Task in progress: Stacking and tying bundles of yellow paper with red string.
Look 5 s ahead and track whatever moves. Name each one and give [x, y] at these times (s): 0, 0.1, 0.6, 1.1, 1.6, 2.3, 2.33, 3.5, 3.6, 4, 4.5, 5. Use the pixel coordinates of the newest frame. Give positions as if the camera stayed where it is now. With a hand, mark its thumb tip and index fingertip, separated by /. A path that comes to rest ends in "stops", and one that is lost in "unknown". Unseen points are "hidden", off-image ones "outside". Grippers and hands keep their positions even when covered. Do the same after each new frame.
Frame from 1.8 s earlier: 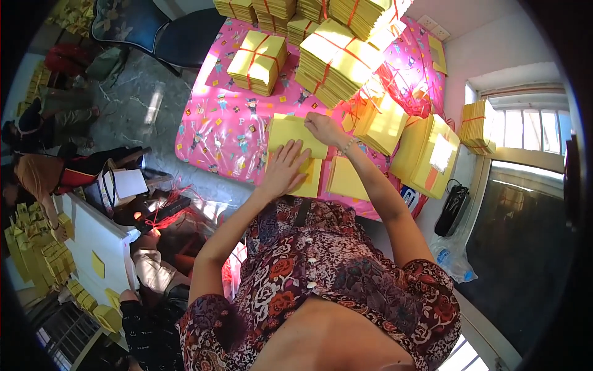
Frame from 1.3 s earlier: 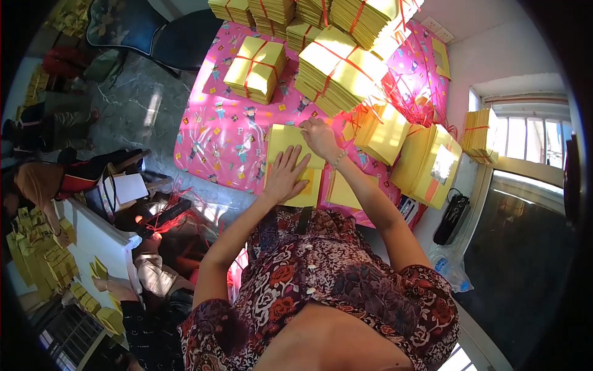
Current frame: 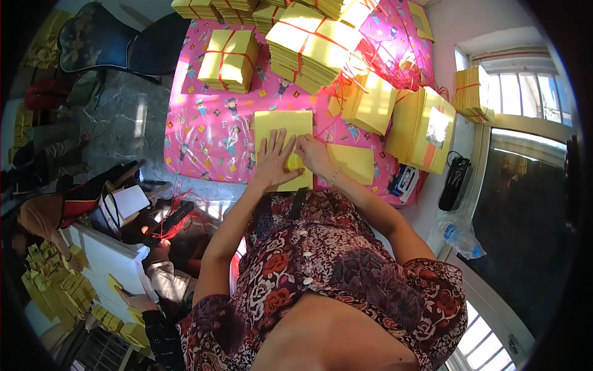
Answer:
yellow joss paper sheet with gold foil: [284, 130] [284, 131] [282, 132] [284, 134] [296, 130] [351, 164] [351, 164] [351, 169] stops
yellow joss paper sheet with gold foil: [293, 169] [293, 169] [293, 169] [293, 169] [293, 169] [293, 169] [293, 169] [288, 158] [286, 158] [284, 156] stops
right hand: [296, 151]/[299, 145] [296, 152]/[300, 147] [291, 152]/[298, 147] [288, 149]/[293, 139] [309, 139]/[316, 124] [363, 168]/[371, 159] [363, 168]/[371, 158] [302, 187]/[303, 178] [294, 187]/[294, 178] [296, 181]/[299, 176] [297, 176]/[300, 173] [295, 171]/[297, 169]

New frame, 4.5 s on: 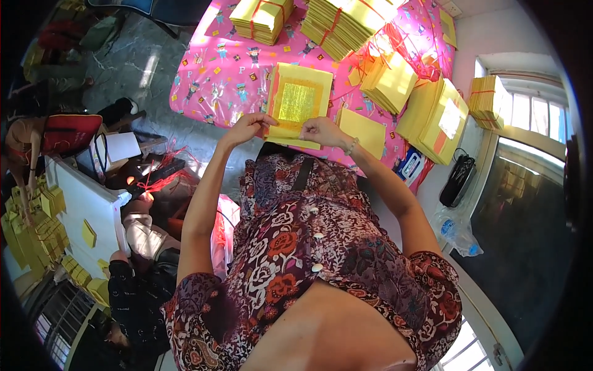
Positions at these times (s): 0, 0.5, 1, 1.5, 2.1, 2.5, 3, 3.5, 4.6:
yellow joss paper sheet with gold foil: [298, 104] [299, 100] [304, 81] [303, 82] [303, 84] [304, 84] [306, 88] [304, 89] [309, 83]
left hand: [260, 128]/[275, 124] [272, 133]/[274, 127] [306, 124]/[314, 97] unknown
right hand: [301, 138]/[304, 137] [301, 132]/[303, 131] [311, 76]/[314, 75] [307, 75]/[308, 68] [305, 77]/[303, 72] [313, 79]/[317, 72] [313, 113]/[319, 109] [312, 113]/[316, 110] [321, 108]/[325, 99]

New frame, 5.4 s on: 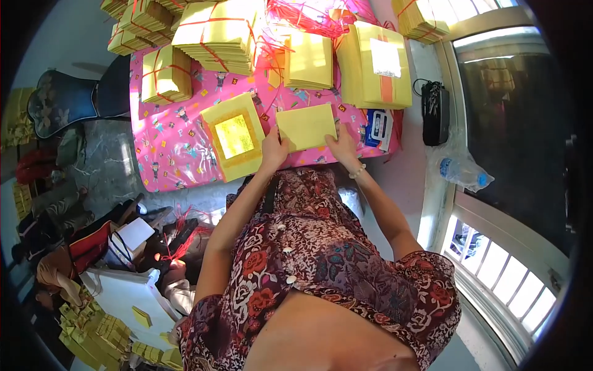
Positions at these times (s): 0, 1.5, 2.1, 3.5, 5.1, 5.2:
yellow joss paper sheet with gold foil: [235, 136] [229, 136] [223, 141] [221, 141] [216, 119] [217, 119]
left hand: [285, 139]/[281, 130] [244, 174]/[240, 156] [238, 157]/[238, 160] [234, 158]/[231, 166] [261, 144]/[248, 118] [261, 144]/[248, 118]
right hand: [328, 135]/[334, 128] [267, 167]/[262, 155] [259, 155]/[262, 150] [254, 154]/[258, 152] [233, 104]/[230, 99] [234, 104]/[230, 100]

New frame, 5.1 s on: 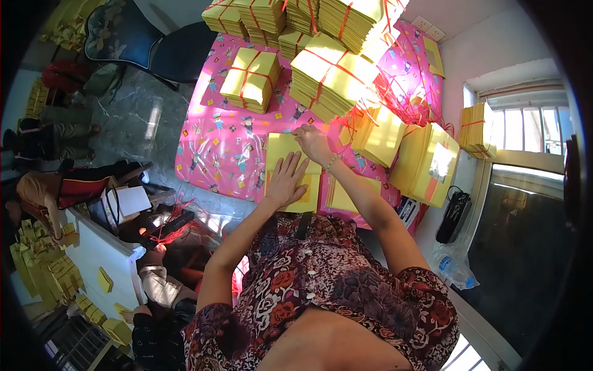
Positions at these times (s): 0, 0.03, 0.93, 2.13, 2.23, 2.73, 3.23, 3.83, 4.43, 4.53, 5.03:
yellow joss paper sheet with gold foil: [294, 152] [294, 153] [300, 155] [303, 151] [302, 152] [360, 189] [362, 196] [358, 195] [350, 199] stops
yellow joss paper sheet with gold foil: hidden hidden hidden [308, 185] [308, 185] [308, 185] [308, 185] [308, 185] [296, 175] [294, 176] [289, 177]
left hand: [306, 186]/[306, 160] [306, 186]/[306, 160] [306, 188]/[305, 159] [271, 148]/[267, 139] [268, 146]/[267, 141] [324, 180]/[324, 169] [331, 191]/[328, 181] [331, 189]/[328, 170] [275, 209]/[280, 192] [276, 208]/[281, 193] [279, 193]/[277, 192]
right hand: [297, 139]/[296, 134] [297, 140]/[296, 134] [307, 170]/[312, 167] [305, 169]/[307, 163] [305, 169]/[309, 164] [362, 194]/[371, 183] [365, 201]/[373, 190] [366, 200]/[373, 191] [296, 208]/[296, 198] [296, 209]/[297, 199] [299, 201]/[302, 198]

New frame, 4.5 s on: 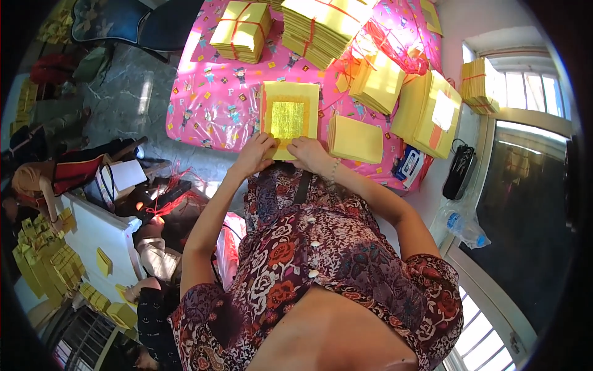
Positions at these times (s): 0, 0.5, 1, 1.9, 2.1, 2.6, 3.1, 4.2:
yellow joss paper sheet with gold foil: [289, 119] [283, 120] [283, 120] [283, 120] [284, 119] [286, 98] [289, 98] [272, 115]
left hand: [271, 162]/[276, 145] [274, 146]/[272, 145] [275, 145]/[272, 146] [274, 145]/[271, 146] [274, 142]/[272, 139] [301, 138]/[302, 108] unknown
right hand: [294, 162]/[294, 152] [296, 153]/[299, 150] [297, 151]/[298, 149] [296, 150]/[298, 148] [296, 144]/[299, 143] [295, 87]/[298, 86] [294, 92]/[291, 86] [307, 104]/[308, 95]

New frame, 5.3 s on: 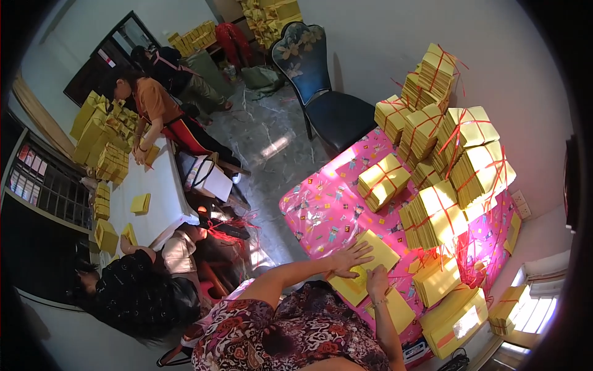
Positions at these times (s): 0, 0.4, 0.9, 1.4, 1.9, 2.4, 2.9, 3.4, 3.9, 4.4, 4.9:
yellow joss paper sheet with gold foil: [375, 252] [373, 247] [378, 248] [402, 288] [391, 305] [393, 307] stops
left hand: [357, 276]/[375, 257] [353, 266]/[369, 248] [355, 238]/[351, 230] [383, 280]/[389, 271] [374, 299]/[378, 288] [375, 296]/[383, 280] [329, 279]/[343, 270] [332, 276]/[335, 270] [339, 271]/[335, 270] stops
right hand: [369, 271]/[377, 270] [362, 266]/[372, 260] [367, 266]/[370, 263] [404, 304]/[412, 301] [390, 320]/[399, 319] [398, 321]/[409, 318] [342, 291]/[350, 282] [346, 289]/[350, 287] [350, 284]/[351, 285] stops

